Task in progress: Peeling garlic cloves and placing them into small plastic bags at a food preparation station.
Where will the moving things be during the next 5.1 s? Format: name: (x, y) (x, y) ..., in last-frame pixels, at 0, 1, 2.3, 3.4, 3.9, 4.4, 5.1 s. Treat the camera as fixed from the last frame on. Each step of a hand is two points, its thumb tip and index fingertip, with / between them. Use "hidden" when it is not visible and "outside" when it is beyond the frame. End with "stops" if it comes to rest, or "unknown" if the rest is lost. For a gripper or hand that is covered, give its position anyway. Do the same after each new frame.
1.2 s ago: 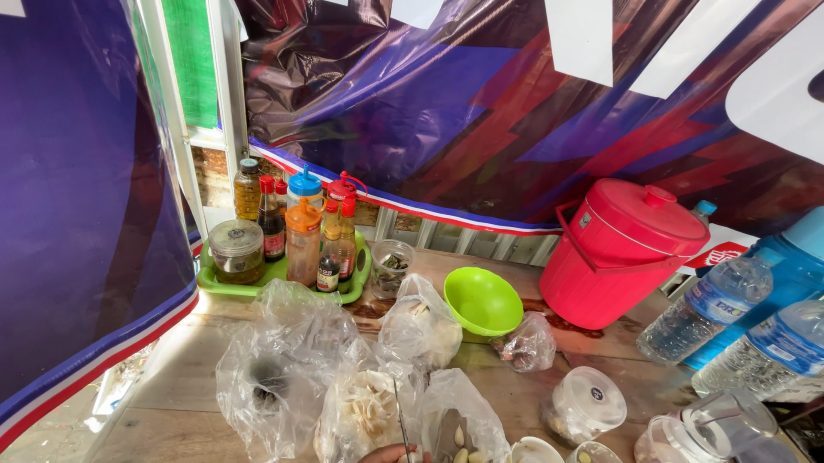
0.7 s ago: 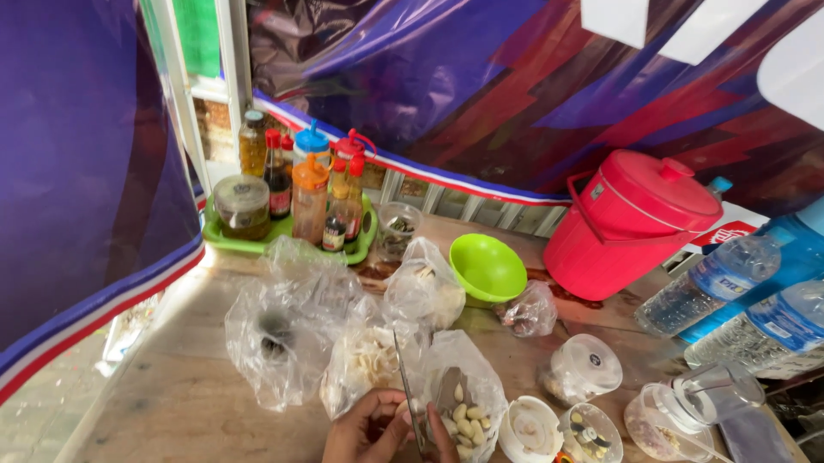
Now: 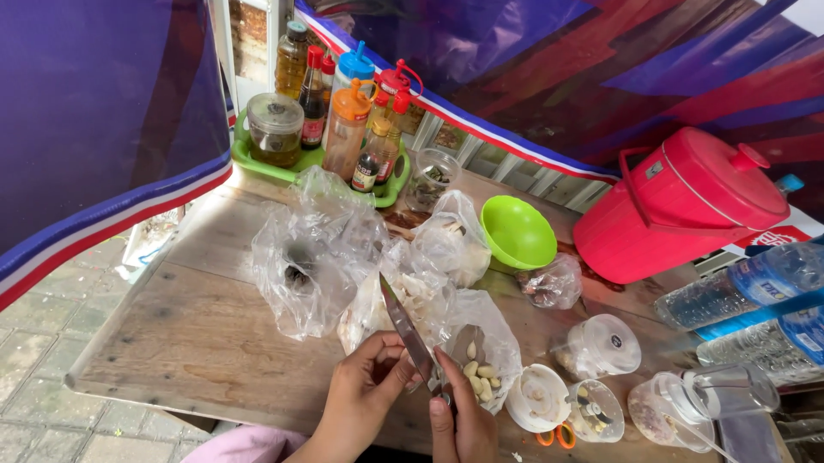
kitchen knife: (415, 342) (432, 329) (417, 308) (418, 332) (386, 358) (404, 365) (389, 377)
garlic clove: hidden (419, 354) (387, 328) (404, 350) (400, 352) (395, 360) (397, 366)
left hand: (415, 359)/(418, 353) (410, 355)/(423, 340) (385, 334)/(382, 326) (413, 369)/(409, 353) (401, 367)/(403, 353) (408, 378)/(395, 364) (412, 379)/(397, 358)
right hand: (438, 397)/(436, 351) (444, 379)/(428, 368) (426, 340)/(421, 305) (439, 391)/(424, 360) (419, 418)/(417, 361) (422, 414)/(410, 368) (409, 438)/(415, 375)

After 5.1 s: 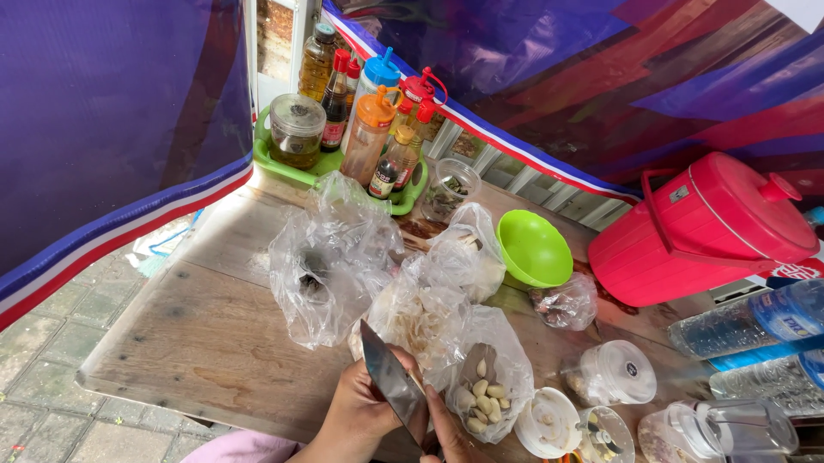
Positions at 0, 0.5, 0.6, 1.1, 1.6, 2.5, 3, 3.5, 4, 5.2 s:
kitchen knife: (403, 394) (410, 387) (411, 386) (430, 385) (463, 343) (406, 355) (461, 342) (460, 338) (467, 337) (448, 312)
garlic clove: (415, 386) (417, 392) (422, 388) (415, 376) (425, 365) (424, 363) (423, 362) (407, 349) (410, 369) (410, 344)
left hand: (428, 400)/(414, 377) (430, 414)/(415, 394) (428, 412)/(416, 395) (428, 394)/(415, 386) (415, 367)/(433, 349) (421, 371)/(421, 375) (412, 362)/(432, 340) (414, 359)/(417, 324) (412, 369)/(420, 335) (415, 355)/(409, 327)

